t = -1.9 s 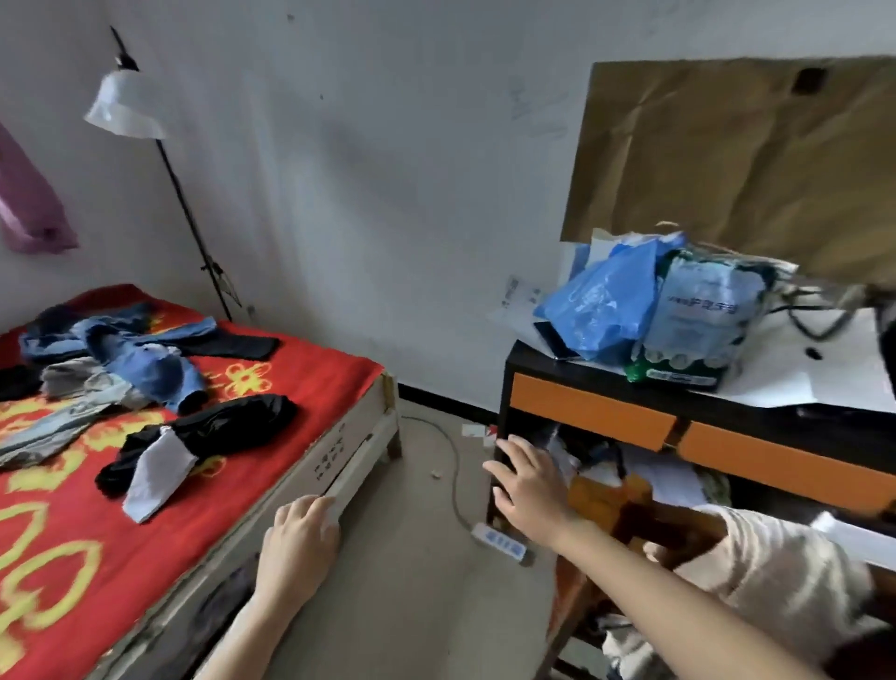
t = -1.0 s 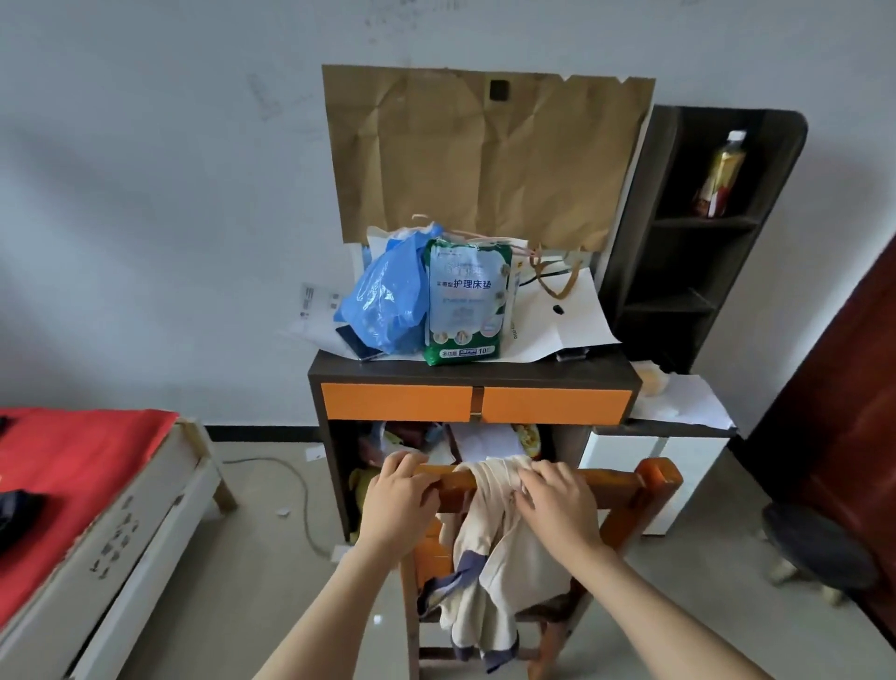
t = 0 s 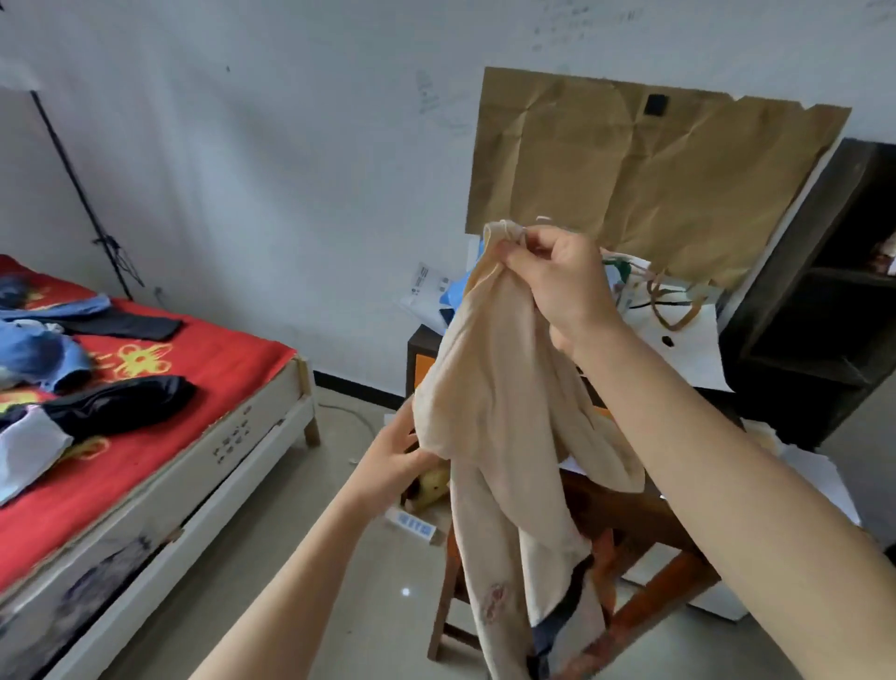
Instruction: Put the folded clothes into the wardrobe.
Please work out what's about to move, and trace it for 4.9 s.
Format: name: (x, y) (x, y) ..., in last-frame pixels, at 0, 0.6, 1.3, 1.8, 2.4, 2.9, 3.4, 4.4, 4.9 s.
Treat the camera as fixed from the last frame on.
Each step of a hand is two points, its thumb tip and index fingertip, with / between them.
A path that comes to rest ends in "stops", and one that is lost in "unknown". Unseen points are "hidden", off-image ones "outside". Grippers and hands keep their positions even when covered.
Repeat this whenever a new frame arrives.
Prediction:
cream sleeveless shirt with navy trim: (511, 435) outside outside outside outside outside outside outside outside
left hand: (458, 445)/(450, 392) outside unknown
right hand: (491, 241)/(494, 256) outside outside outside outside outside outside outside outside

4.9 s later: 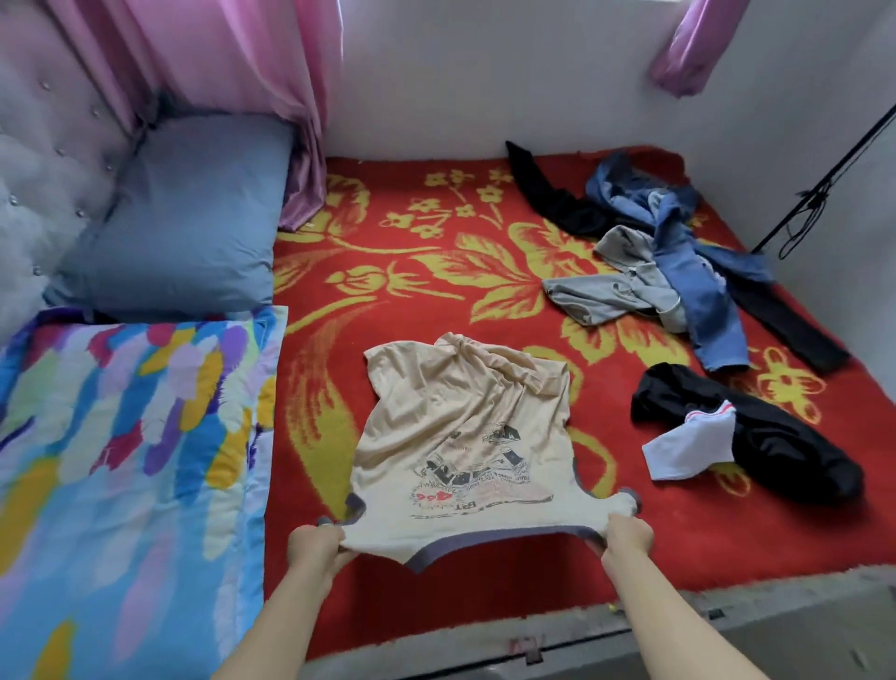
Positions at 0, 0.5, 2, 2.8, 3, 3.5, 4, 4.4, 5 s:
cream sleeveless shirt with navy trim: (469, 449) (477, 270) (435, 372) (475, 513) (470, 512) (469, 513) (451, 449) (443, 447) (441, 449)
left hand: (342, 540)/(344, 527) (322, 164)/(326, 154) (334, 442)/(335, 431) outside outside outside (365, 479)/(352, 489) (389, 556)/(361, 561) (391, 461)/(387, 464)
right hand: (607, 506)/(606, 506) (642, 162)/(642, 152) (625, 397)/(622, 408) (641, 630)/(634, 630) (631, 626)/(626, 626) (636, 626)/(628, 616) (556, 431)/(571, 423) (558, 497)/(584, 488) (553, 448)/(553, 456)

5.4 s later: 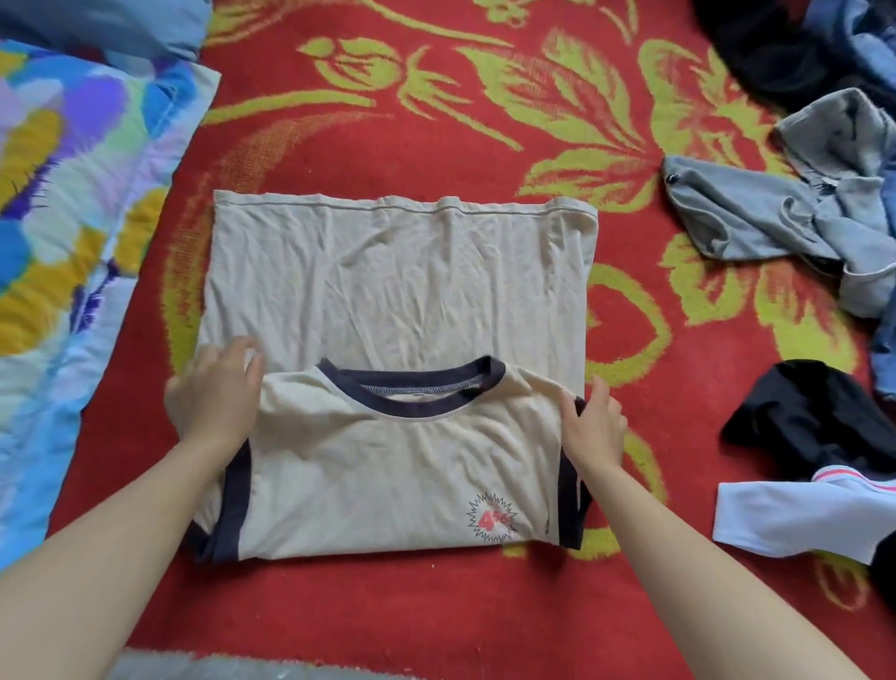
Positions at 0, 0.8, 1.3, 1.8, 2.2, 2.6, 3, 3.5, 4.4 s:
cream sleeveless shirt with navy trim: (399, 379) (403, 405) (398, 339) (405, 324) (407, 332) (401, 311) (401, 320) (400, 322) (269, 302)
left hand: (254, 350)/(242, 344) (223, 582)/(201, 578) (103, 262)/(62, 287) (234, 370)/(168, 348) (297, 273)/(267, 218) (239, 220)/(237, 207) (370, 332)/(354, 297) (365, 375)/(349, 366) (314, 423)/(293, 338)
right hand: (567, 388)/(585, 377) (580, 550)/(602, 522) (610, 303)/(679, 297) (564, 379)/(604, 374) (558, 314)/(577, 277) (587, 257)/(595, 252) (489, 327)/(506, 305) (544, 358)/(565, 368) (411, 436)/(372, 364)

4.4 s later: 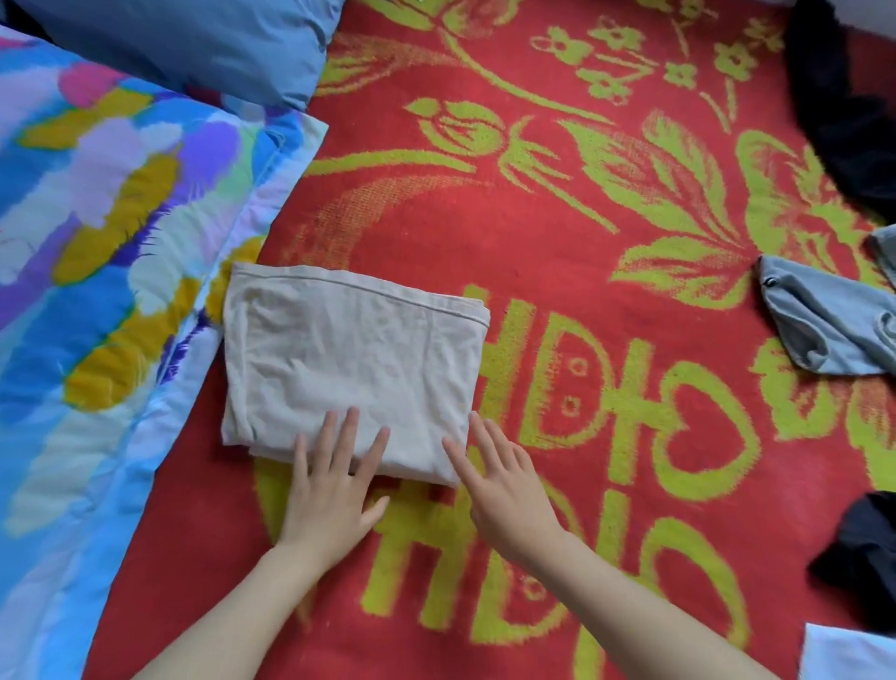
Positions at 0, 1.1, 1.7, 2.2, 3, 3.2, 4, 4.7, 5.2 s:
cream sleeveless shirt with navy trim: (357, 372) (339, 610) hidden hidden hidden hidden hidden hidden hidden
left hand: (384, 502)/(381, 416) (221, 596)/(275, 557) unknown
right hand: (489, 535)/(455, 451) (504, 582)/(465, 565) unknown

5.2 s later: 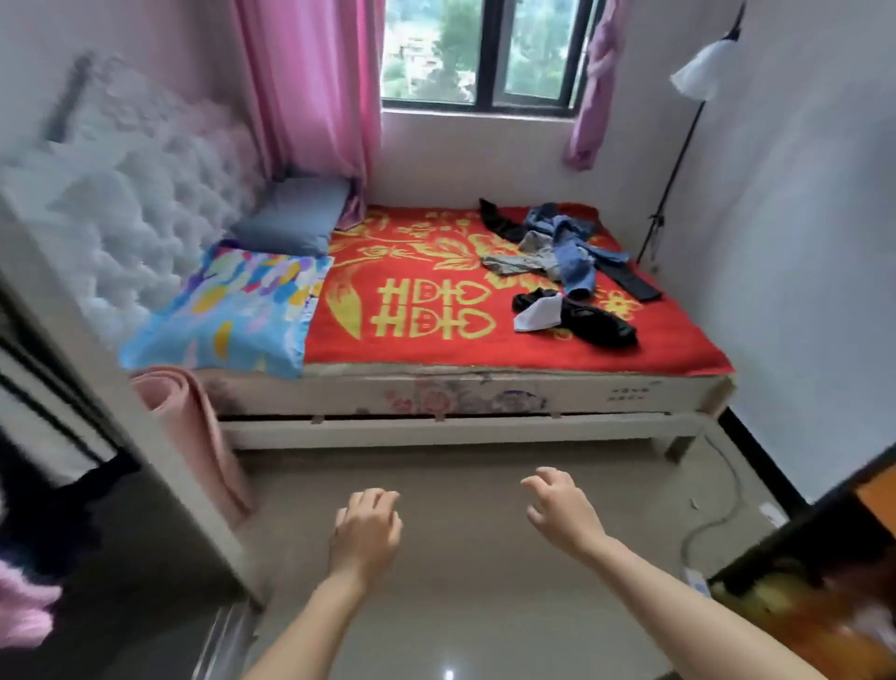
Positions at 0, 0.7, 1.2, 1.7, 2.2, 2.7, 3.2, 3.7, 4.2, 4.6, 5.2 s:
black number 23 jersey with white sleeves: (574, 317) (574, 317) (574, 317) (574, 317) (574, 317) (582, 308) (560, 214) (511, 192) (485, 174) (489, 182) (478, 177)
left hand: (395, 518)/(399, 518) (534, 394)/(541, 368) (536, 290)/(526, 267) (523, 270)/(506, 263) (517, 290)/(502, 288) (516, 288)/(503, 287) (537, 219)/(523, 205) (484, 170)/(484, 170) (454, 122)/(451, 116) (497, 121)/(497, 123) (465, 104)/(471, 110)
right hand: (529, 499)/(518, 475) (655, 372)/(651, 355) (630, 305)/(628, 299) (587, 284)/(587, 283) (566, 292)/(574, 290) (570, 297)/(568, 296) (567, 182)/(557, 178) (554, 124)/(542, 123) (532, 109)/(529, 107) (486, 106)/(484, 103) (492, 188)/(506, 184)

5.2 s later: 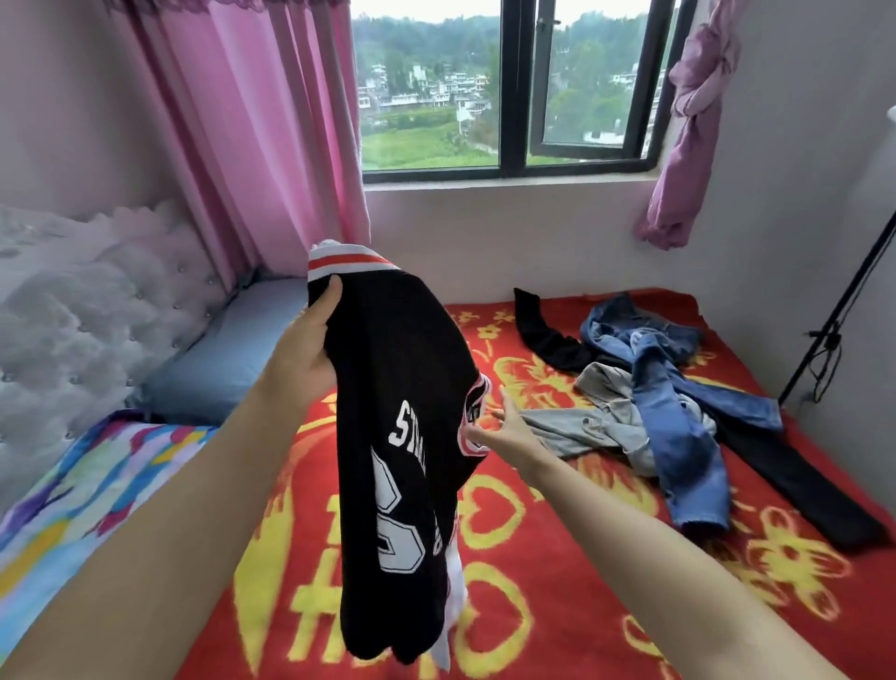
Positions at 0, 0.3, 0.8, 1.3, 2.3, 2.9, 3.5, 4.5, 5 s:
black number 23 jersey with white sleeves: (399, 449) (351, 431) (421, 518) (466, 513) (359, 520) (115, 597) outside (385, 558) (390, 583)
left hand: (341, 273)/(375, 273) (253, 265)/(291, 268) (320, 424)/(273, 381) (409, 423)/(404, 393) (180, 453)/(212, 417) outside outside (328, 541)/(296, 523) outside/(237, 675)
right hand: (457, 428)/(498, 388) (418, 432)/(420, 420) (379, 418)/(395, 395) (512, 407)/(479, 377) (472, 372)/(460, 362) (403, 385)/(471, 376) (267, 421)/(360, 405) (466, 524)/(487, 516) outside

